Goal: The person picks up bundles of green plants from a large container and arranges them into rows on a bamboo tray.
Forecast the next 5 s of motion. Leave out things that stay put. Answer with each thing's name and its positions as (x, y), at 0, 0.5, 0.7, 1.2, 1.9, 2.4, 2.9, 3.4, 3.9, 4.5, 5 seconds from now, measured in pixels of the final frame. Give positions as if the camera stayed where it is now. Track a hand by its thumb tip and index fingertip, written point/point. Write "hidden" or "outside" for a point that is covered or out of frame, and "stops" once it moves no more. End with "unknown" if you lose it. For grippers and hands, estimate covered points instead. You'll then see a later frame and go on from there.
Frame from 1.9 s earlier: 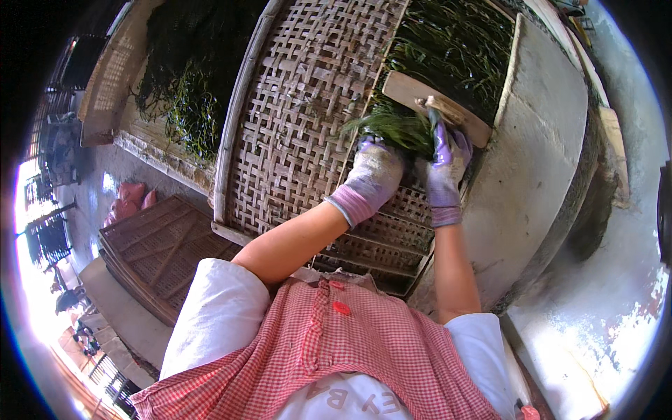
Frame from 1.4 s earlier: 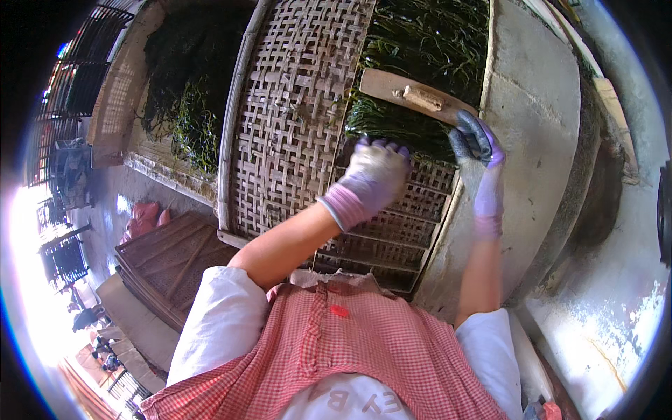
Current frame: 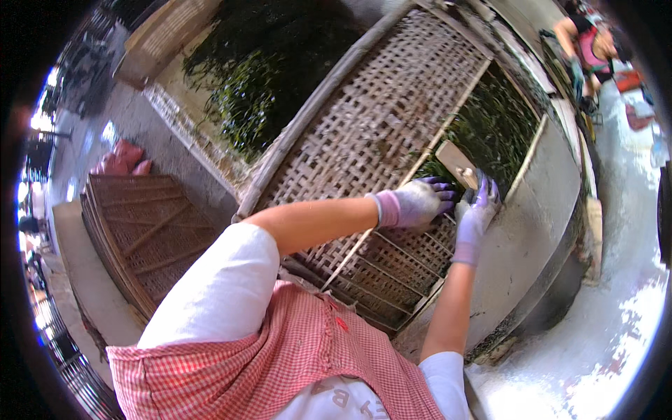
large tangled bunch of green seaweed: (247, 103) (246, 96) (247, 91) (316, 85) (249, 75) (205, 5) (241, 74) (255, 52) (229, 67) outside (251, 2)
left hand: (434, 215)/(449, 196) (268, 120)/(269, 111) (252, 133)/(259, 124) (344, 73)/(366, 64) (226, 74)/(243, 53) unknown
right hand: (476, 191)/(487, 175) (384, 96)/(394, 71) (391, 93)/(409, 75) (376, 94)/(397, 78) (324, 44)/(342, 34) (251, 72)/(254, 73) (256, 68)/(272, 61) (282, 15)/(296, 9) (222, 56)/(231, 49) outside unknown

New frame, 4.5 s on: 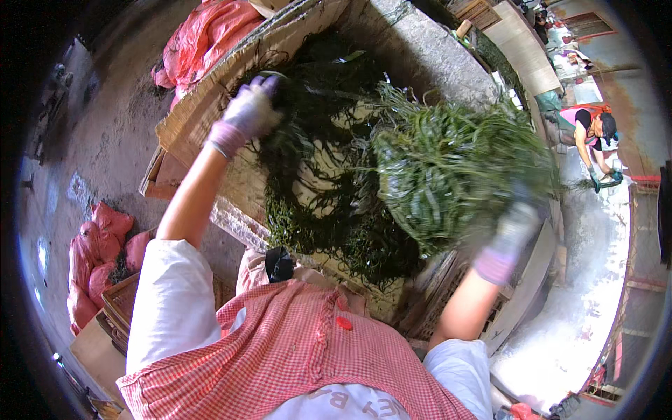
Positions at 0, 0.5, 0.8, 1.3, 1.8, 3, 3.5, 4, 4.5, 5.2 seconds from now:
large tangled bunch of green seaweed: (452, 173) (493, 227) (403, 224) (388, 220) (453, 235) (386, 205) (370, 173) (388, 242) (358, 221) (442, 231)
left hand: (273, 110)/(274, 78) (353, 226)/(362, 202) (372, 200)/(378, 179) (358, 160)/(379, 122) (270, 180)/(270, 151) (380, 195)/(382, 180) (372, 170)/(367, 158) (364, 276)/(372, 238) (365, 206)/(357, 176) (278, 212)/(280, 190)
right hand: (526, 193)/(526, 174) (596, 248)/(605, 232) (465, 247)/(481, 216) (437, 255)/(449, 220) (535, 250)/(533, 222) (435, 236)/(444, 219) (438, 261)/(452, 242) (457, 263)/(450, 250) (416, 201)/(422, 183) (502, 257)/(497, 246)

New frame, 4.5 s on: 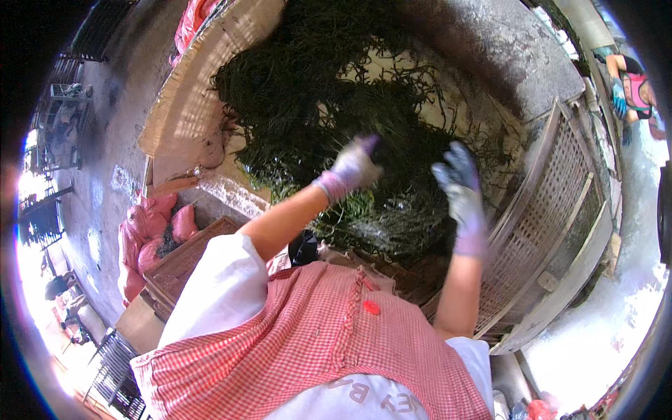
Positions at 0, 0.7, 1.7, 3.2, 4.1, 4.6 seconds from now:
large tangled bunch of green seaweed: (378, 194) (462, 225) (377, 188) (404, 216) (541, 220) (411, 176)
left hand: (382, 179)/(374, 142) (287, 186)/(289, 162) (327, 67)/(318, 28) (397, 219)/(405, 190) (370, 230)/(379, 186) (391, 195)/(409, 156)
right hand: (441, 177)/(452, 153) (537, 269)/(534, 251) (428, 231)/(451, 200) (467, 239)/(467, 223) (634, 290)/(650, 248) (460, 247)/(475, 214)

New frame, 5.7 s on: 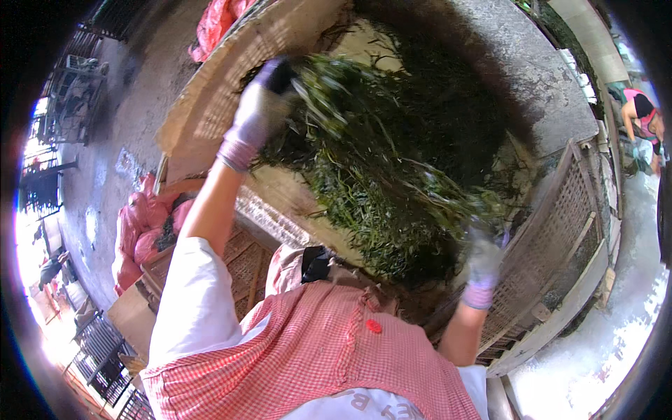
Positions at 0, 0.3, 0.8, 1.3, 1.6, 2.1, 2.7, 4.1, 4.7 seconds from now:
large tangled bunch of green seaweed: (378, 152) (385, 177) (389, 160) (532, 220) (419, 250) (425, 301) (371, 267) (427, 239) (441, 183)
left hand: (305, 82)/(303, 65) (311, 125)/(312, 98) (353, 125)/(353, 100) outside (379, 146)/(448, 105) unknown
right hand: (474, 231)/(476, 211) (476, 135)/(493, 117) (461, 147)/(462, 138) (651, 286)/(661, 248) (552, 219)/(547, 198) (461, 200)/(471, 147) (399, 287)/(400, 265) (455, 281)/(466, 262) (449, 278)/(456, 265)

